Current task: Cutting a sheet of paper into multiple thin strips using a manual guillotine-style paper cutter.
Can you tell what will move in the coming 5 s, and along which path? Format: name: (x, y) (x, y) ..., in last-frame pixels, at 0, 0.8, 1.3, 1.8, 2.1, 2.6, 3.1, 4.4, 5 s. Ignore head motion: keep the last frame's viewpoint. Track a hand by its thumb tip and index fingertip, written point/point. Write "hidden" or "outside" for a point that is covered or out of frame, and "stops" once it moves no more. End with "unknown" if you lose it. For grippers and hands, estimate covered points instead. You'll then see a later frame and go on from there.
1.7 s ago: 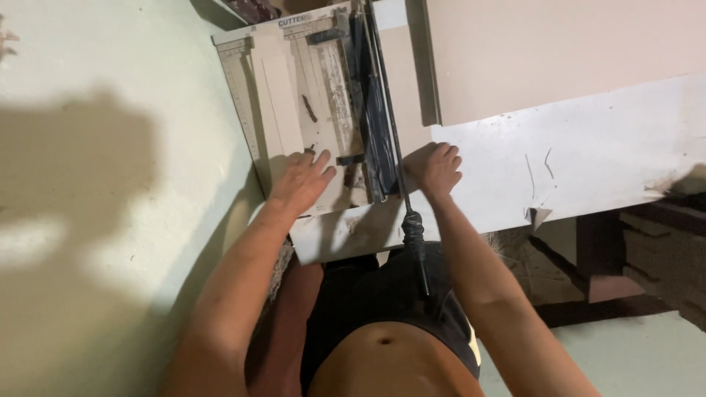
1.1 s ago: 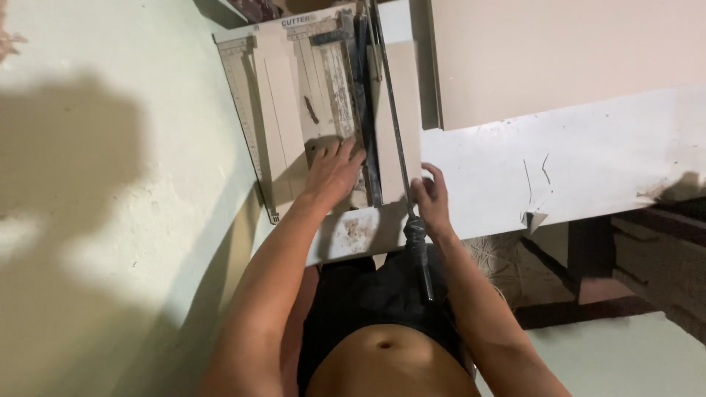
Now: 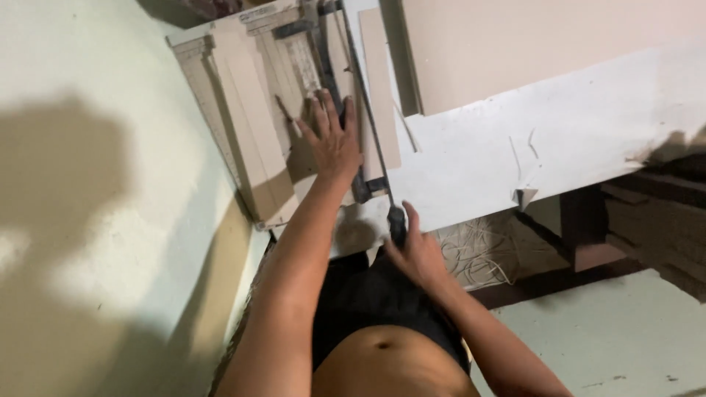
black cutter blade arm with handle: (377, 149) (385, 161) (385, 161) (385, 161) (385, 161) (385, 161) (385, 161) (385, 163) (381, 151)
narrow beige paper piece: (381, 94) (383, 96) (380, 97) (378, 92) (360, 103) (352, 101) (358, 102) (349, 110) (239, 150)
beige paper strip: (353, 94) (250, 106) (251, 111) (251, 111) (251, 111) (251, 111) (251, 111) (251, 111) hidden
left hand: (359, 157)/(348, 99) (283, 179)/(305, 167) (306, 184)/(318, 172) (328, 181)/(334, 164) (335, 185)/(335, 164) (329, 182)/(332, 161) (356, 156)/(347, 113) (370, 174)/(375, 159) (225, 173)/(214, 161)
right hand: (384, 244)/(403, 203) (397, 152)/(406, 143) (394, 151)/(414, 137) (393, 155)/(398, 138) (377, 174)/(381, 163) (363, 139)/(369, 134) (366, 131)/(362, 133) (404, 268)/(413, 215) (464, 242)/(466, 198)

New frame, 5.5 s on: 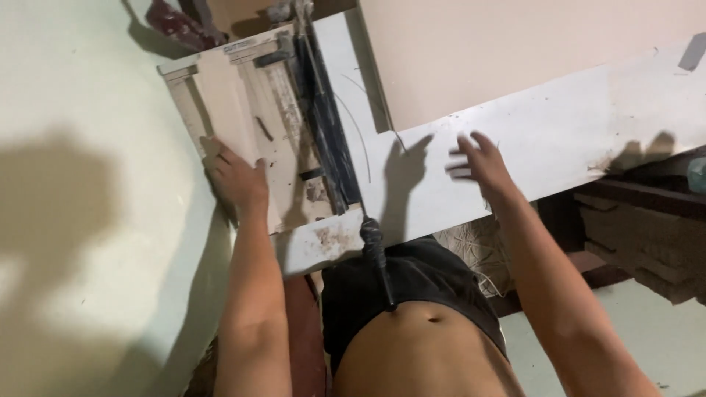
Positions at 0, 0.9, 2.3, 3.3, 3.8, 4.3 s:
black cutter blade arm with handle: (353, 174) (353, 174) (353, 174) (347, 162) (349, 172) (349, 172)
large beige paper sheet: (524, 46) (527, 33) (475, 99) (465, 100) (463, 93) (473, 91)
beige paper strip: hidden hidden hidden hidden (317, 128) (228, 131)
left hand: (259, 158)/(213, 142) (402, 100)/(370, 81) (309, 215)/(306, 208) (326, 166)/(317, 112) (345, 176)/(350, 180) (255, 176)/(261, 176)
right hand: (460, 134)/(473, 134) (471, 129)/(473, 132) (406, 178)/(410, 184) (361, 247)/(372, 209) (378, 191)/(371, 194) (415, 165)/(425, 166)

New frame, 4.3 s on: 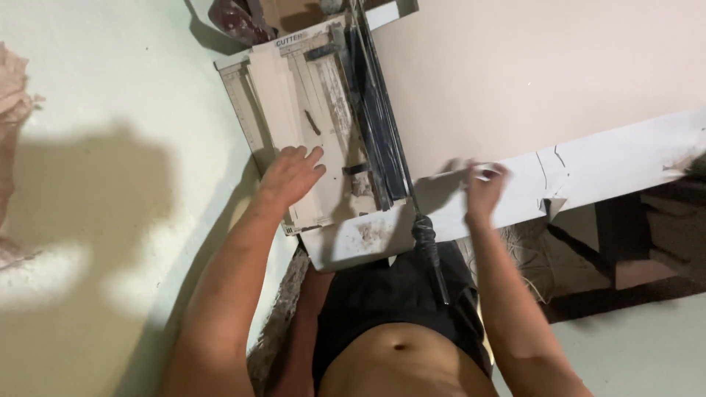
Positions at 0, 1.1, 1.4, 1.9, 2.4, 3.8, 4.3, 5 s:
black cutter blade arm with handle: (405, 169) (405, 169) (396, 149) (408, 161) (408, 164) (408, 164) (408, 164) (400, 147)
large beige paper sheet: (541, 79) (531, 82) (543, 73) (543, 73) (558, 76) (561, 77) (540, 83) (556, 77)
beige paper strip: hidden hidden (374, 99) (380, 94) (282, 115) (288, 117) hidden hidden
beige paper strip: hidden hidden hidden hidden hidden (381, 116) (286, 117) (286, 117)
left hand: (306, 169)/(311, 169) (383, 162)/(370, 107) (381, 161)/(370, 106) (388, 160)/(386, 124) (307, 174)/(314, 176) (409, 143)/(398, 140) (335, 165)/(342, 155) (381, 160)/(373, 106)
right hand: (469, 159)/(479, 161) (439, 187)/(446, 180) (410, 230)/(418, 199) (415, 238)/(426, 206) (502, 160)/(508, 166) (449, 207)/(463, 186) (468, 170)/(473, 173) (415, 237)/(424, 202)

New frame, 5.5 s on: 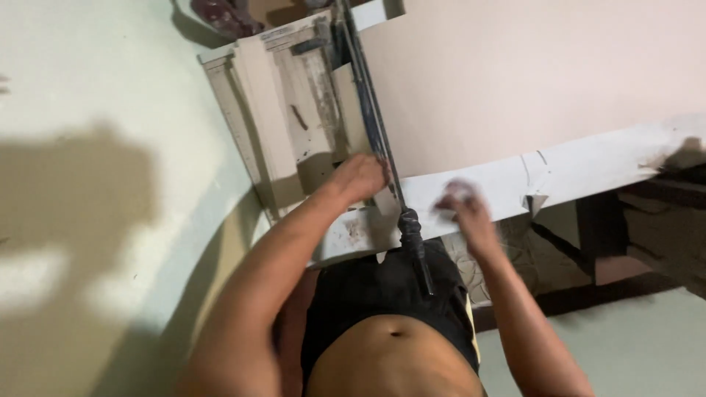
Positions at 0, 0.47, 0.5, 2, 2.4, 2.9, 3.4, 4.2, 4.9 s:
black cutter blade arm with handle: (394, 163) (394, 163) (394, 163) (394, 163) (394, 163) (394, 163) (383, 149) (392, 167) (392, 167)
large beige paper sheet: (535, 79) (513, 88) (513, 87) (520, 76) (531, 79) (514, 78) (521, 77) (537, 79) (509, 76)
beige paper strip: (357, 132) (265, 119) (265, 119) hidden hidden hidden hidden hidden hidden
beige paper strip: hidden hidden hidden (286, 119) (266, 115) (266, 115) (266, 115) hidden hidden
beige paper strip: hidden hidden hidden hidden hidden hidden (357, 101) (263, 120) (267, 110)
left hand: (381, 179)/(382, 180) (319, 159)/(336, 147) (329, 158)/(342, 136) (319, 182)/(320, 188) (323, 172)/(327, 163) (371, 160)/(356, 109) (366, 165)/(356, 110) (293, 181)/(302, 175) (367, 159)/(354, 105)
right hand: (446, 194)/(450, 183) (449, 170)/(454, 166) (448, 166)/(454, 163) (386, 146)/(382, 145) (490, 160)/(524, 154) (458, 162)/(468, 158) (396, 233)/(409, 205) (474, 162)/(478, 168) (395, 224)/(416, 181)

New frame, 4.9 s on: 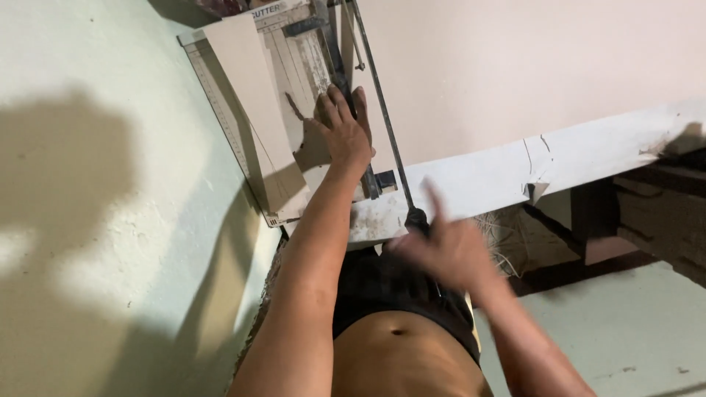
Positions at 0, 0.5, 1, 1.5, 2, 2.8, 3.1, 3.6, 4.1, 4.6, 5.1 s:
black cutter blade arm with handle: (398, 161) (399, 156) (397, 157) (397, 157) (397, 157) (397, 157) (392, 145) (399, 158) (399, 158) (399, 158) (386, 131)
large beige paper sheet: (529, 68) (543, 62) (547, 73) (545, 84) (529, 89) (533, 75) (546, 66) (546, 66) (539, 79) (528, 69) (531, 59)
beige paper strip: hidden (369, 84) (293, 106) (299, 117) (245, 119) (247, 108) hidden hidden hidden hidden hidden
beige paper strip: hidden hidden hidden hidden hidden hidden (367, 93) (360, 106) (263, 110) (261, 107) hidden
left hand: (369, 151)/(356, 93) (375, 139)/(377, 118) (289, 168)/(283, 177) (309, 123)/(305, 91) (257, 103)/(221, 94) (374, 161)/(360, 104) (374, 160)/(362, 110) (386, 169)/(381, 170) (289, 169)/(295, 174) (376, 153)/(359, 96) (374, 153)/(359, 93)
right hand: (402, 224)/(423, 177) (411, 242)/(427, 204) (472, 160)/(476, 168) (470, 172)/(477, 180) (447, 174)/(451, 182) (428, 172)/(429, 176) (407, 241)/(416, 199) (451, 203)/(458, 183) (466, 167)/(470, 166) (446, 156)/(447, 163) (404, 226)/(414, 194)

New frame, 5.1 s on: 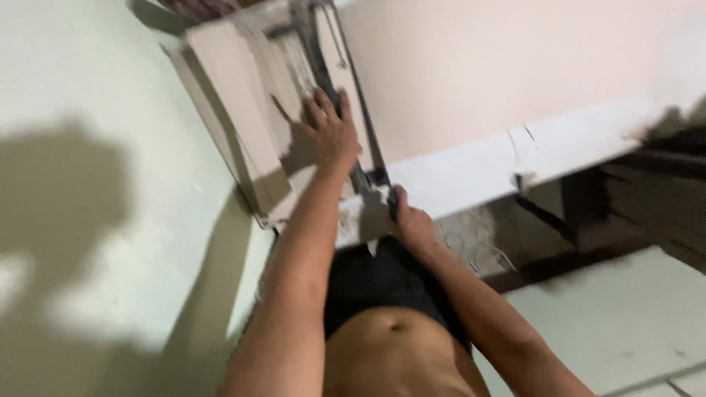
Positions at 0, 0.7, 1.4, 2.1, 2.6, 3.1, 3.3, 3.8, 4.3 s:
black cutter blade arm with handle: (373, 138) (383, 162) (383, 162) (375, 144) (384, 165) (384, 165) (384, 165) (384, 165) (379, 153)
large beige paper sheet: (496, 62) (496, 62) (486, 76) (493, 70) (493, 70) (499, 69) (499, 76) (478, 83) (486, 84)
beige paper strip: (349, 86) (336, 133) (250, 114) (250, 114) (250, 114) hidden hidden hidden hidden
beige paper strip: hidden hidden hidden (351, 94) (349, 131) (246, 114) stops
left hand: (361, 159)/(344, 102) (359, 190)/(356, 198) (351, 152)/(350, 114) (362, 160)/(344, 105) (376, 188)/(374, 202) (273, 173)/(280, 171) (293, 171)/(295, 163) (371, 161)/(352, 113) (359, 162)/(346, 106)
right hand: (393, 229)/(402, 198) (438, 166)/(439, 164) (440, 156)/(444, 153) (398, 229)/(403, 195) (394, 163)/(386, 147) (461, 143)/(482, 147) (474, 155)/(478, 160) (444, 160)/(445, 161) (387, 243)/(399, 203)

